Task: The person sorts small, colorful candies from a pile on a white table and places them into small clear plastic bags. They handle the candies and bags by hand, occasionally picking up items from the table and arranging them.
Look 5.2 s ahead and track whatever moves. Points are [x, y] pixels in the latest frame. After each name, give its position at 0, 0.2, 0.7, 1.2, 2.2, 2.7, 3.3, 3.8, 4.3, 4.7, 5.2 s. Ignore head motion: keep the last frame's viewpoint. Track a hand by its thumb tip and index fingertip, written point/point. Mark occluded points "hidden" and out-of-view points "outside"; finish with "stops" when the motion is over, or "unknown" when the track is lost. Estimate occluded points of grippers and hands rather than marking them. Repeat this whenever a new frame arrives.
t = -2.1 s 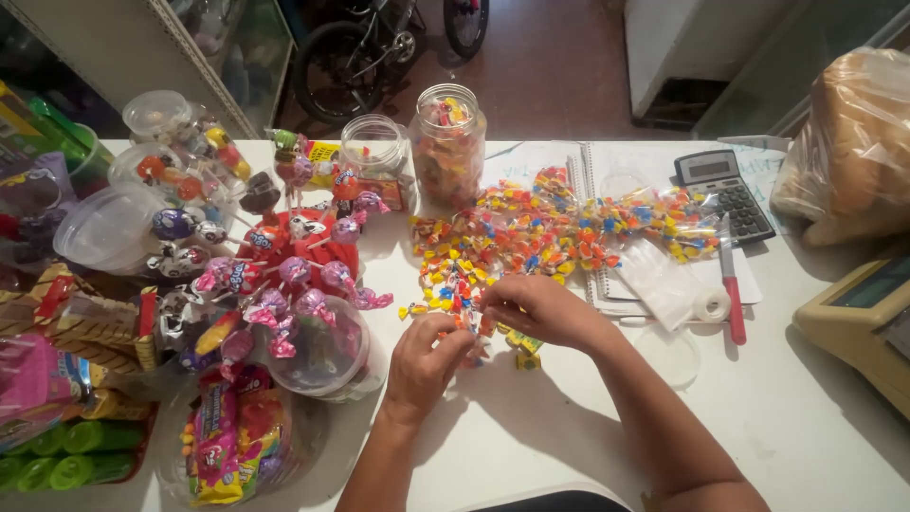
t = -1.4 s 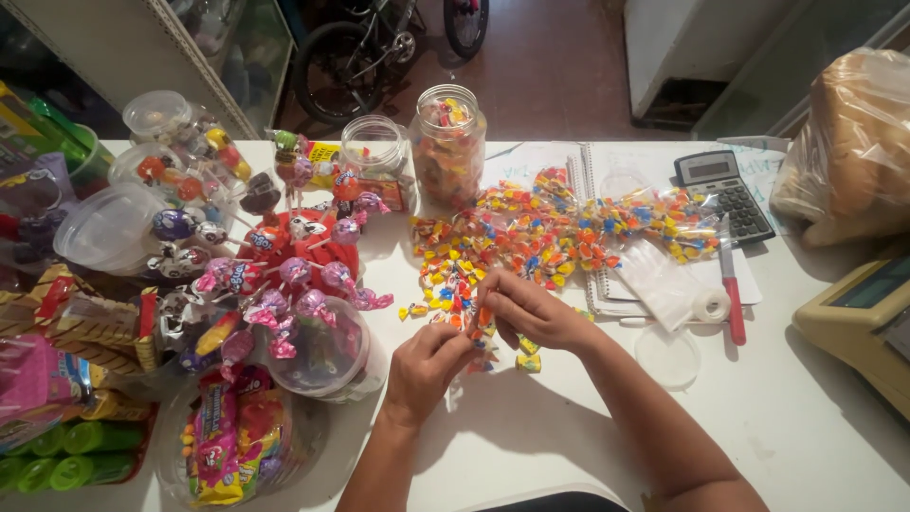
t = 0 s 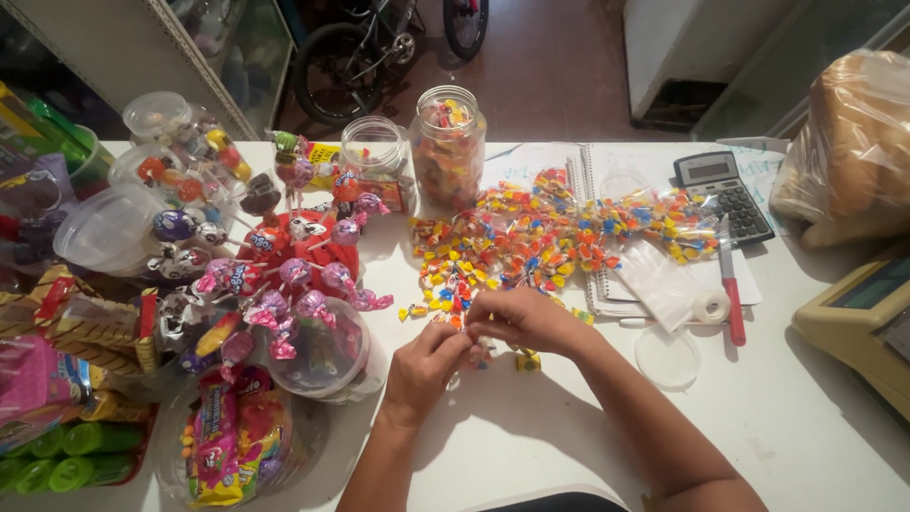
small clear bag of candies: [472, 351] [472, 352] [465, 339] [466, 353] [460, 326] [460, 330] [452, 345] [453, 342] [453, 342] [456, 337] [456, 335]
left hand: [475, 346]/[466, 340] [474, 347]/[469, 339] [469, 339]/[459, 336] [461, 335]/[452, 333] [475, 338]/[461, 305] [478, 342]/[466, 308] [483, 352]/[479, 308] [484, 358]/[476, 323] [489, 366]/[475, 320] [486, 365]/[472, 305] [481, 360]/[465, 308]
right hand: [474, 330]/[478, 329] [472, 336]/[472, 330] [471, 348]/[460, 310] [467, 341]/[457, 330] [471, 302]/[472, 298] [463, 324]/[461, 310] [455, 333]/[449, 340] [465, 330]/[464, 328] [462, 330]/[452, 313] [462, 326]/[459, 300] [461, 326]/[468, 316]

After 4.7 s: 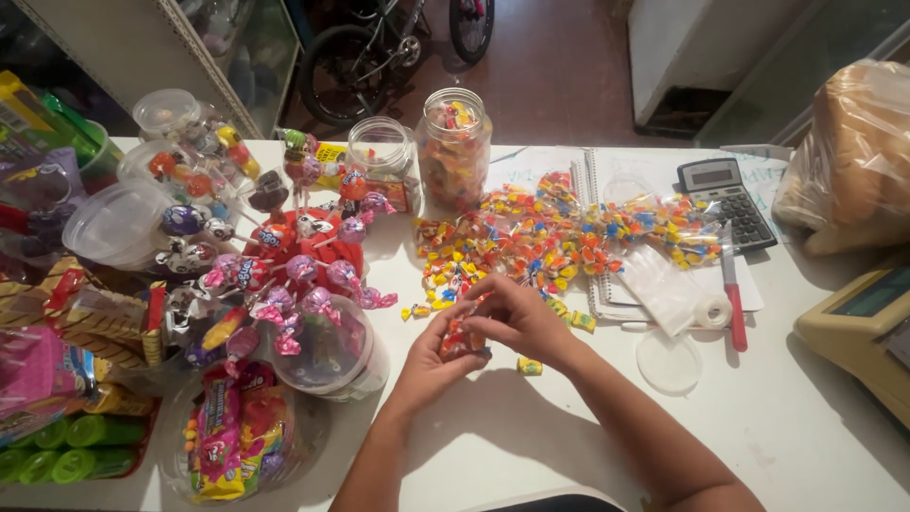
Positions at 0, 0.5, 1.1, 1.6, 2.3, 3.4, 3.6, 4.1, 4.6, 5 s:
small clear bag of candies: [459, 337] [459, 335] [457, 338] [457, 340] [461, 333] [573, 283] [573, 283] [573, 283] hidden hidden
small clear plastic bag: hidden hidden hidden hidden hidden hidden [649, 269] [652, 264] [564, 247] [481, 299]
left hand: [489, 365]/[476, 305] [484, 360]/[469, 308] [484, 355]/[471, 307] [471, 351]/[478, 324] [474, 348]/[457, 290] [455, 327]/[472, 311] [457, 322]/[473, 310] [455, 322]/[472, 313] [472, 338]/[470, 311] [475, 340]/[477, 328]
right hand: [466, 326]/[464, 300] [466, 326]/[473, 315] [469, 328]/[465, 315] [471, 334]/[449, 307] [461, 347]/[456, 346] [665, 259]/[664, 251] [664, 267]/[661, 262] [651, 264]/[652, 260] [569, 228]/[570, 249] [498, 280]/[499, 297]

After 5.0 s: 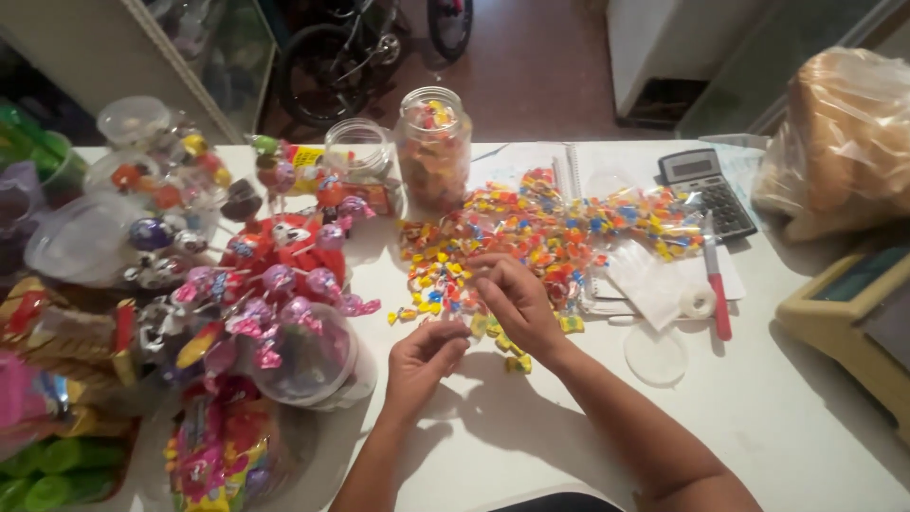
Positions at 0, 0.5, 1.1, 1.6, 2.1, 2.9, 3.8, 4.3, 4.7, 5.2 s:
small clear plastic bag: [466, 302] [453, 326] [451, 326] [447, 330] [443, 333] [445, 347] [443, 353] [445, 355] [448, 353] [452, 354]
red wrapped candy: hidden hidden hidden hidden hidden hidden [489, 300] [485, 297] [450, 330] hidden
left hand: [463, 342]/[465, 330] [448, 328]/[438, 320] [446, 326]/[437, 324] [448, 328]/[437, 320] [440, 325]/[430, 319] [444, 329]/[444, 323] [438, 326]/[442, 309] [445, 332]/[444, 308] [450, 338]/[442, 306] [455, 339]/[444, 304]
right hand: [483, 282]/[485, 299] [465, 327]/[459, 269] [463, 322]/[458, 279] [450, 333]/[446, 322] [449, 332]/[447, 322] [511, 291]/[515, 264] [492, 312]/[496, 295] [495, 300]/[493, 292] [470, 336]/[459, 332] [469, 328]/[464, 329]

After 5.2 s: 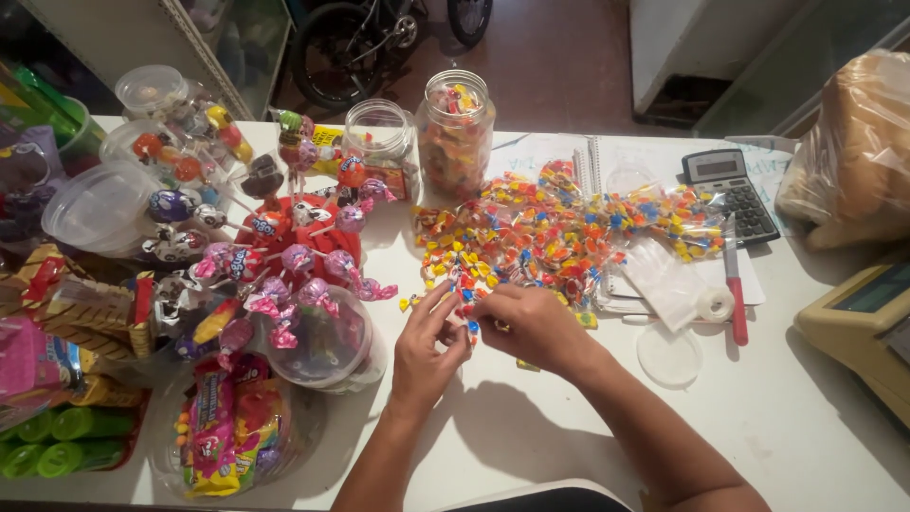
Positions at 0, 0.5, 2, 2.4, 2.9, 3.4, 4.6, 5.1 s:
small clear plastic bag: [462, 344] [460, 338] [455, 341] [456, 338] [451, 343] [447, 340] [469, 336] [476, 330]
left hand: [465, 329]/[456, 293] [467, 327]/[457, 284] [462, 330]/[450, 312] [462, 332]/[450, 314] [458, 334]/[451, 329] [456, 329]/[445, 317] [466, 337]/[459, 327] [460, 331]/[481, 309]
right hand: [481, 319]/[476, 320] [466, 320]/[459, 310] [483, 329]/[477, 319] [468, 322]/[462, 314] [466, 335]/[464, 320] [479, 303]/[473, 297] [475, 315]/[479, 311] [487, 306]/[486, 305]

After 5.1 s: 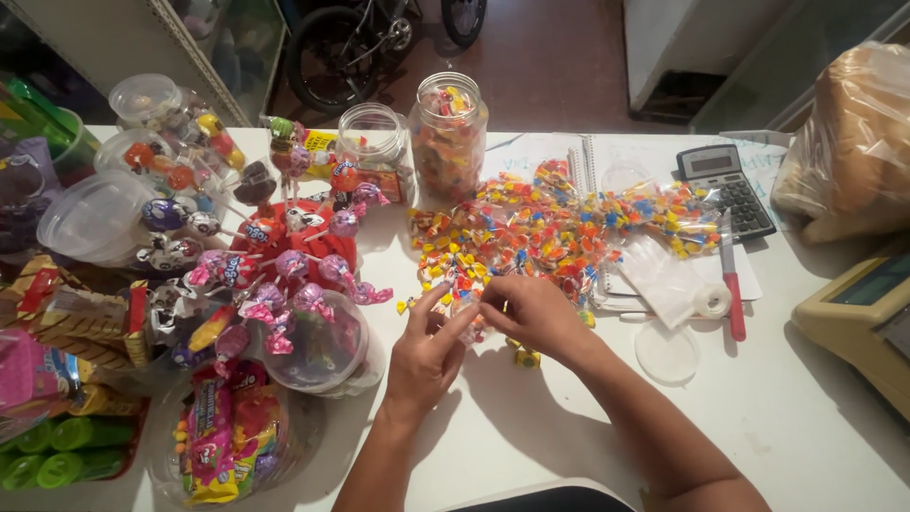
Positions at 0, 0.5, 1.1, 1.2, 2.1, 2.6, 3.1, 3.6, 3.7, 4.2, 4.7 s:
small clear plastic bag: [472, 333] [476, 334] [473, 336] [473, 336] [469, 335] [477, 339] [482, 343] [481, 349] [482, 349] [476, 341] [475, 335]
orange wrapped candy: hidden hidden hidden [488, 287] [490, 279] [480, 319] [485, 326] [481, 336] hidden hidden hidden
left hand: [456, 334]/[477, 312] [462, 330]/[473, 324] [465, 332]/[466, 331] [463, 333]/[465, 331] [470, 337]/[469, 333] [474, 344]/[477, 335] [483, 346]/[481, 333] [473, 340]/[474, 329] [472, 341]/[476, 328] [476, 343]/[478, 331] [459, 336]/[471, 325]
right hand: [482, 309]/[482, 308] [484, 310]/[476, 310] [493, 290]/[488, 287] [485, 303]/[490, 293] [504, 287]/[500, 285] [498, 312]/[494, 309] [498, 318]/[495, 316] [491, 333]/[492, 328] [486, 329]/[489, 327] [495, 332]/[496, 323] [503, 325]/[500, 331]

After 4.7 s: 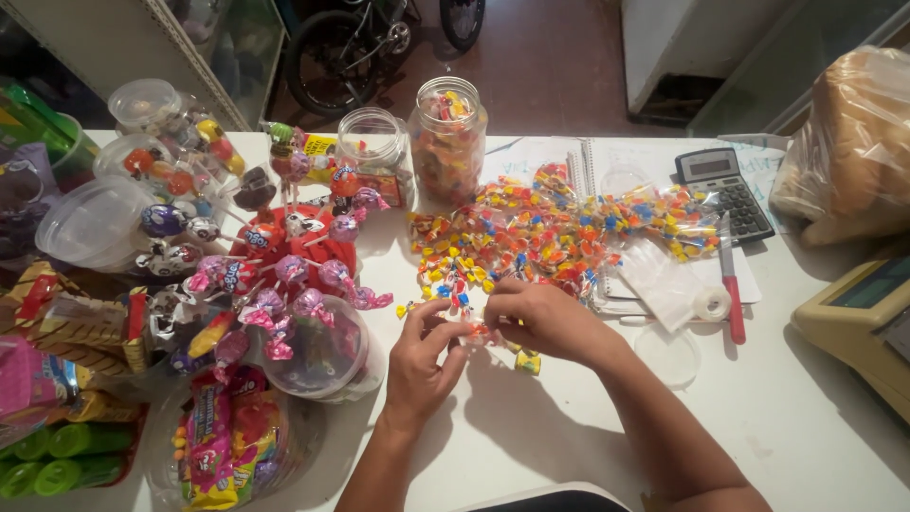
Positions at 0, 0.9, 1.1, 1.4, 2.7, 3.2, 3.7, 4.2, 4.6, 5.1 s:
blue wrapped candy: hidden [479, 301] [478, 303] [486, 307] [463, 318] [464, 319] [464, 318] [465, 315] hidden hidden
yellow-orange wrapped candy: hidden hidden hidden hidden hidden hidden [478, 281] [475, 288] [457, 324] [456, 328]
left hand: [457, 340]/[469, 328] [450, 331]/[468, 320] [447, 331]/[467, 320] [446, 331]/[463, 317] [439, 327]/[452, 309] stops
right hand: [501, 328]/[498, 334] [487, 318]/[484, 310] [494, 305]/[489, 298] [514, 306]/[498, 305] [484, 337]/[487, 334] [493, 287]/[485, 283] [483, 311]/[483, 305] [492, 299]/[484, 290] [469, 329]/[463, 319] [460, 358]/[456, 330]

